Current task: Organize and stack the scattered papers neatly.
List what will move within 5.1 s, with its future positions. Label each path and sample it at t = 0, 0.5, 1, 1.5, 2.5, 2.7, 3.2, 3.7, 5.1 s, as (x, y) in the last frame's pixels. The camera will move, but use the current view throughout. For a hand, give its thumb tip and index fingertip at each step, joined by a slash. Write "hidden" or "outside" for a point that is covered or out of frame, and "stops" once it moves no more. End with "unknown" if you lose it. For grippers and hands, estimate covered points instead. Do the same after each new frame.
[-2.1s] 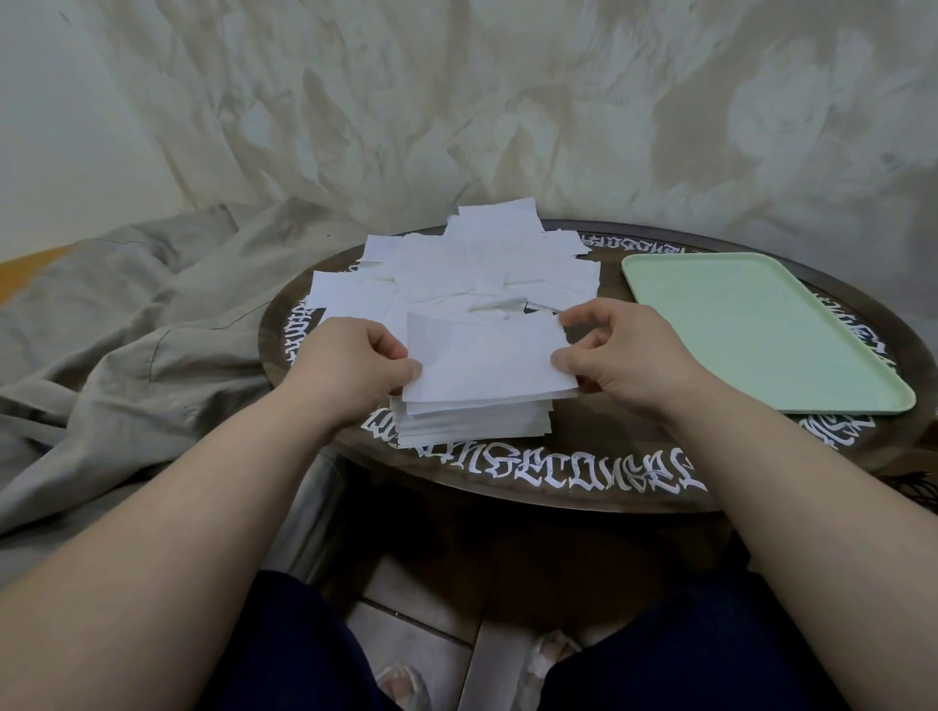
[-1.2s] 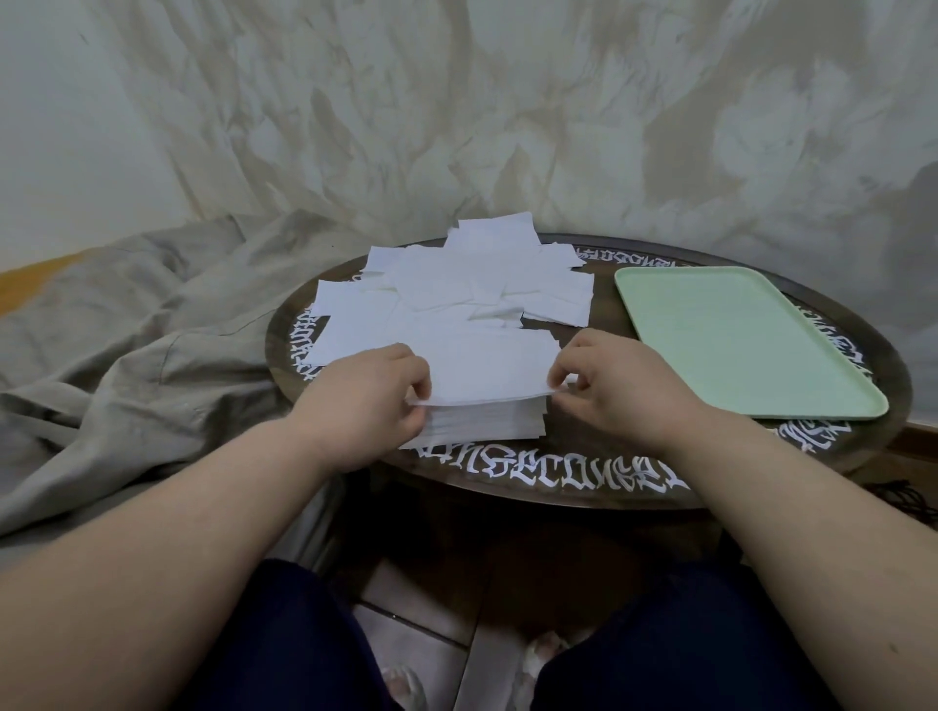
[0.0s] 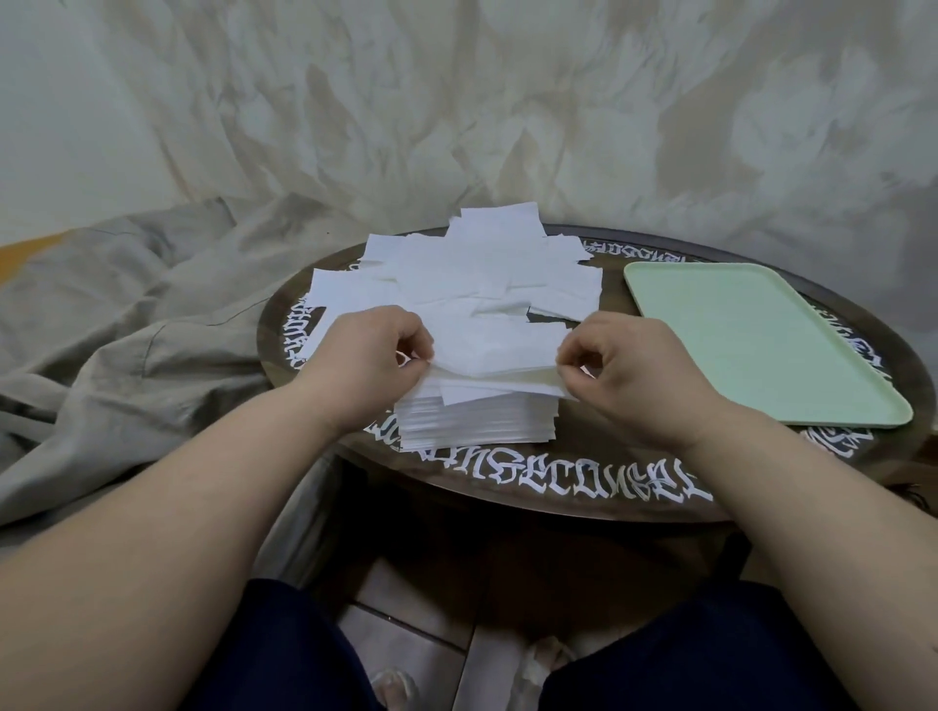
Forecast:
thin bunch of white papers: (495, 349) (498, 356) (495, 357) (492, 345) (513, 350) (515, 354) (520, 358) (514, 342) (471, 351)
left hand: (417, 359)/(425, 357) (420, 374)/(425, 372) (428, 380)/(432, 375) (438, 368)/(439, 359) (455, 390)/(455, 380) (458, 395)/(453, 385) (462, 399)/(459, 384) (445, 354)/(454, 353) (396, 368)/(400, 365)
right hand: (564, 364)/(562, 371) (571, 386)/(568, 396) (539, 400)/(544, 379) (550, 355)/(551, 359) (585, 362)/(578, 364) (589, 369)/(581, 373) (590, 380)/(585, 381) (594, 352)/(584, 348) (520, 398)/(524, 378)

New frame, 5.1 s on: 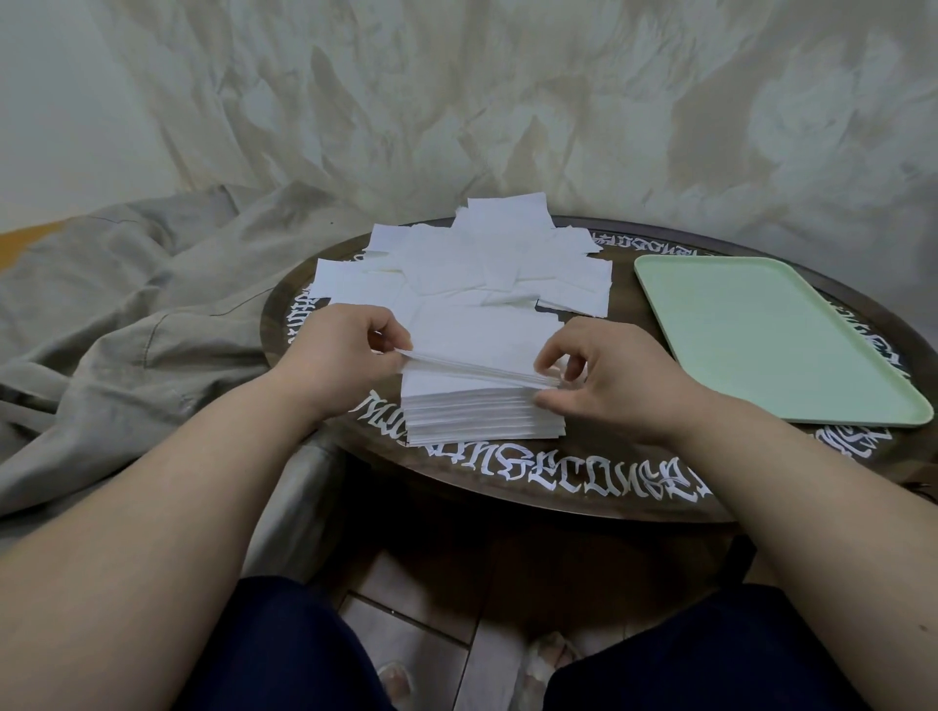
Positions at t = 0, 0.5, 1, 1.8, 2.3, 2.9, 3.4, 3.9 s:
thin bunch of white papers: (481, 344) (479, 343) (478, 325) (513, 346) (516, 341) (487, 318) (487, 346) (482, 343)
left hand: (404, 361)/(407, 358) (402, 366)/(408, 364) (427, 348)/(427, 333) (439, 343)/(452, 338) (453, 351)/(459, 340) (416, 338)/(424, 331) (439, 390)/(422, 362) (429, 397)/(407, 370)
right hand: (531, 393)/(535, 372) (537, 376)/(522, 343) (540, 331)/(531, 322) (577, 376)/(578, 384) (582, 365)/(576, 361) (553, 334)/(546, 330) (536, 382)/(545, 354) (527, 375)/(555, 357)

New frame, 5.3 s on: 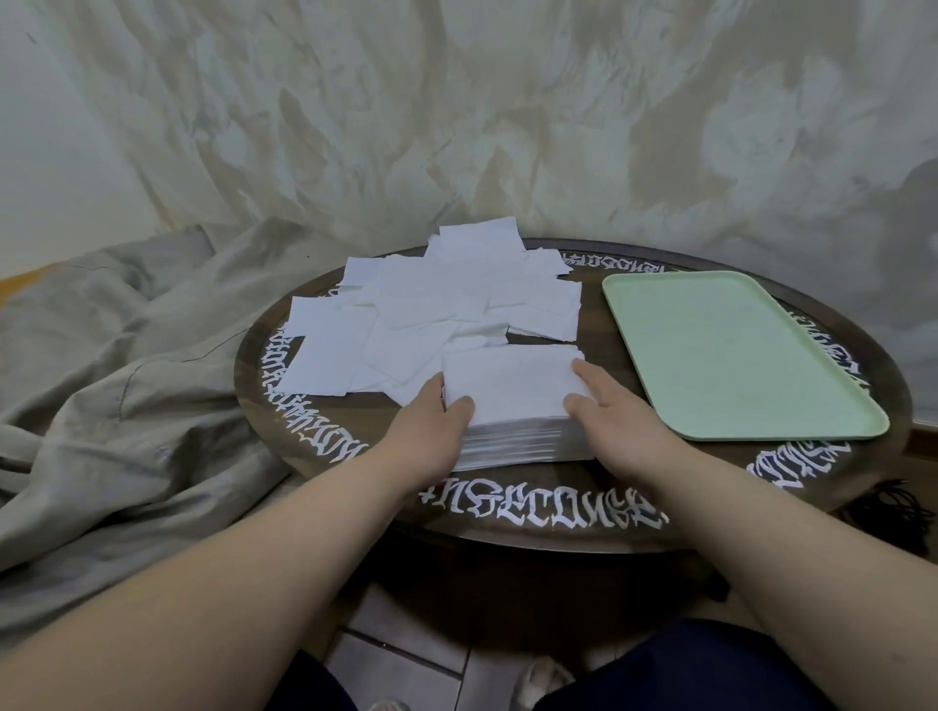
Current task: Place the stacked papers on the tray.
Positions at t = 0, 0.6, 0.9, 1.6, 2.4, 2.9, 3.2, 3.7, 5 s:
thick stack of white papers: (514, 402) (576, 351) (578, 344) (587, 342) stops
white paper sheet: hidden hidden hidden hidden hidden hidden (412, 361) (388, 362) (401, 401)
white paper sheet: hidden hidden hidden hidden (355, 329) (361, 362) (416, 440) (412, 473) (398, 480)
left hand: (466, 392)/(464, 376) (529, 345)/(534, 336) (539, 339)/(538, 335) (399, 369)/(380, 326) (332, 376)/(355, 373) (341, 336)/(370, 379) (394, 430)/(395, 413) (346, 367)/(373, 350) (345, 407)/(368, 407)
right hand: (570, 389)/(571, 352) (631, 343)/(632, 318) (628, 332)/(628, 311) (405, 384)/(413, 321) (414, 345)/(408, 346) (443, 408)/(426, 410) (511, 433)/(470, 443) (500, 426)/(460, 432) (445, 502)/(472, 456)

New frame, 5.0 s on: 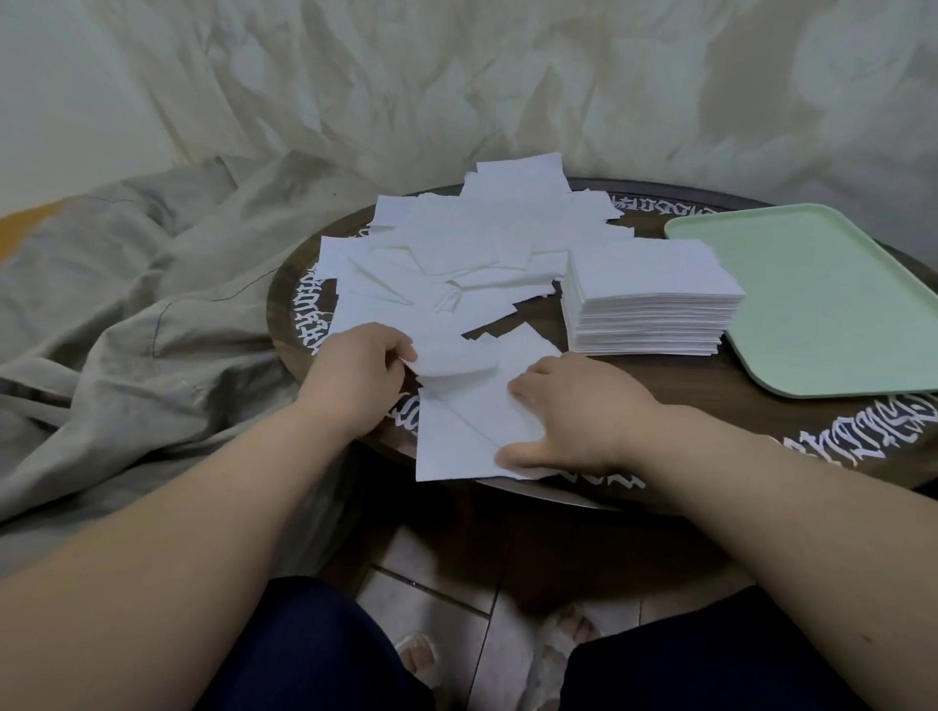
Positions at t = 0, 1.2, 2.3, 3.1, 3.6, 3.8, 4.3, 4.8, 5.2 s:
white paper sheet: (447, 349) (407, 355) (431, 379) (458, 418) stops
white paper sheet: (476, 430) (476, 430) (476, 430) (482, 438) (470, 383) (448, 374) hidden hidden hidden
white paper sheet: hidden hidden hidden hidden (489, 434) (489, 434) (480, 385) (466, 347) (458, 368)
white paper sheet: hidden hidden hidden hidden (546, 376) (546, 376) (546, 376) (546, 376) (536, 352)
left hand: (386, 353)/(410, 354) (385, 353)/(398, 341) (395, 372)/(383, 316) (400, 403)/(413, 394) (403, 346)/(403, 354) (374, 343)/(372, 340) (461, 424)/(446, 377) (408, 331)/(408, 344) (416, 378)/(409, 326)
right hand: (495, 456)/(520, 409) (581, 322)/(567, 318) (508, 409)/(490, 358) (552, 400)/(539, 403) (548, 364)/(557, 320) (555, 418)/(547, 374) (534, 390)/(536, 398) (551, 367)/(580, 340) (570, 375)/(566, 372)

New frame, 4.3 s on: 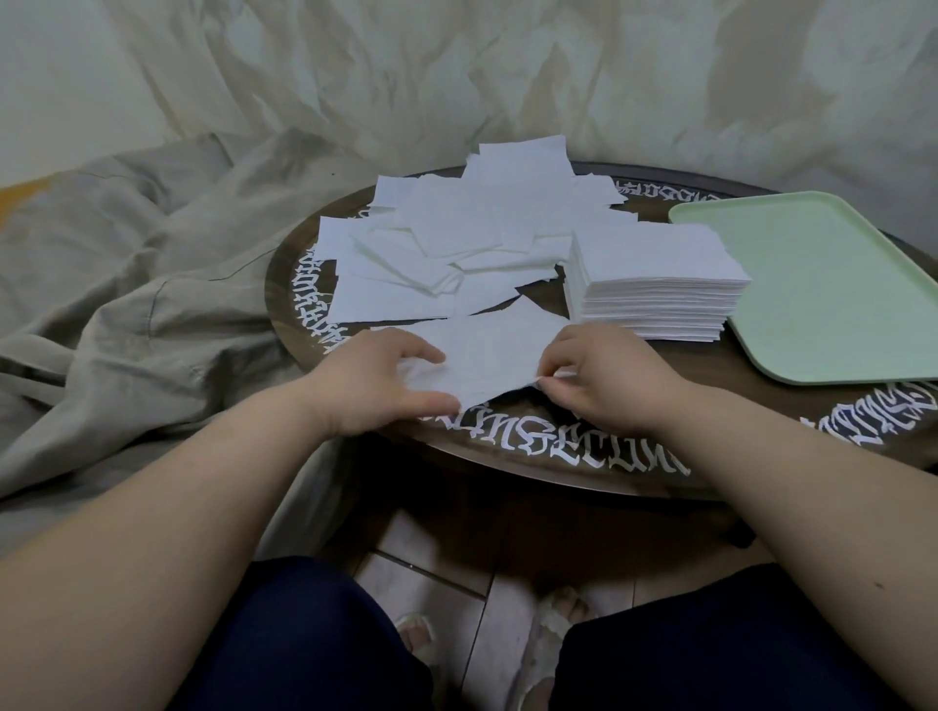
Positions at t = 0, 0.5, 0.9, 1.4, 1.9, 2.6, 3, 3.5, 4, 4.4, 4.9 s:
white paper sheet: (484, 367) (470, 329) (461, 350) (485, 371) (485, 371) hidden hidden hidden hidden hidden hidden
white paper sheet: (536, 325) (536, 325) (541, 334) (501, 303) (490, 340) (488, 349) (467, 350) (465, 348) stops
left hand: (464, 406)/(449, 359) (411, 311)/(411, 325) (417, 360)/(411, 308) (434, 345)/(451, 333) (457, 333)/(434, 323) (427, 338)/(426, 318) (418, 377)/(419, 348) (418, 385)/(417, 366) (417, 387)/(419, 374) (416, 391)/(415, 386) (403, 389)/(412, 374)
right hand: (537, 373)/(538, 381) (555, 350)/(585, 323) (573, 359)/(569, 356) (572, 327)/(548, 320) (554, 324)/(545, 336) (548, 358)/(551, 368) (530, 373)/(526, 366) (519, 357)/(517, 363) (519, 361)/(513, 363) (522, 365)/(518, 371) (504, 363)/(515, 370)

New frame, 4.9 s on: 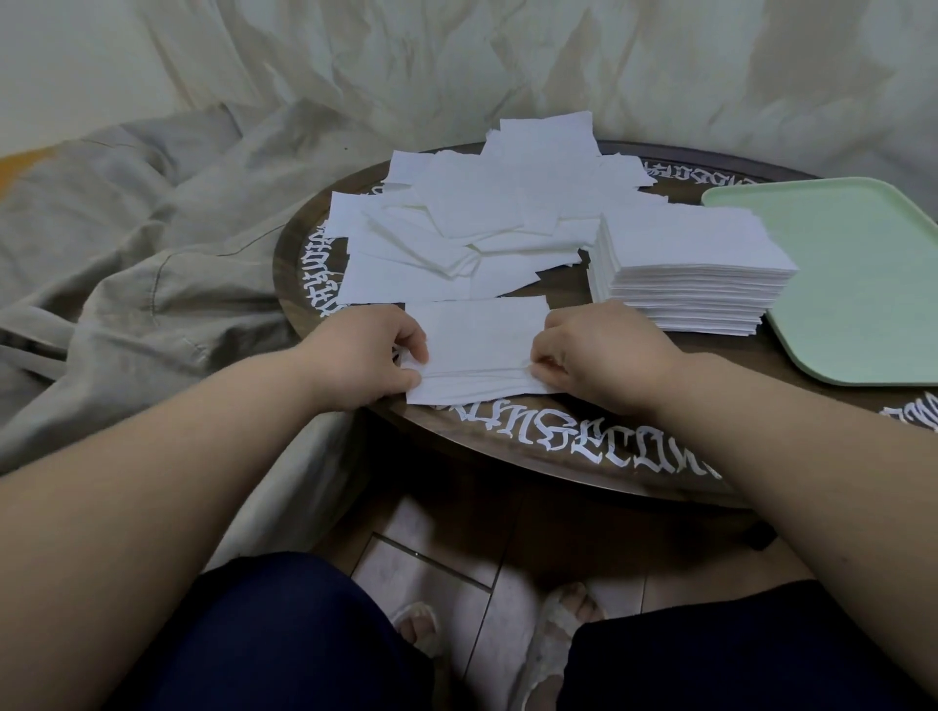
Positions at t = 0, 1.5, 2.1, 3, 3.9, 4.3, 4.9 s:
left hand: (415, 376)/(425, 360) (405, 353)/(410, 347) (410, 367)/(412, 357) (419, 362)/(417, 364) (421, 347)/(413, 344) (414, 371)/(414, 370) (426, 390)/(422, 372)
right hand: (524, 352)/(534, 359) (539, 354)/(536, 354) (534, 372)/(534, 379) (516, 378)/(533, 376) (544, 333)/(538, 328) (552, 347)/(546, 345) (549, 362)/(545, 363)

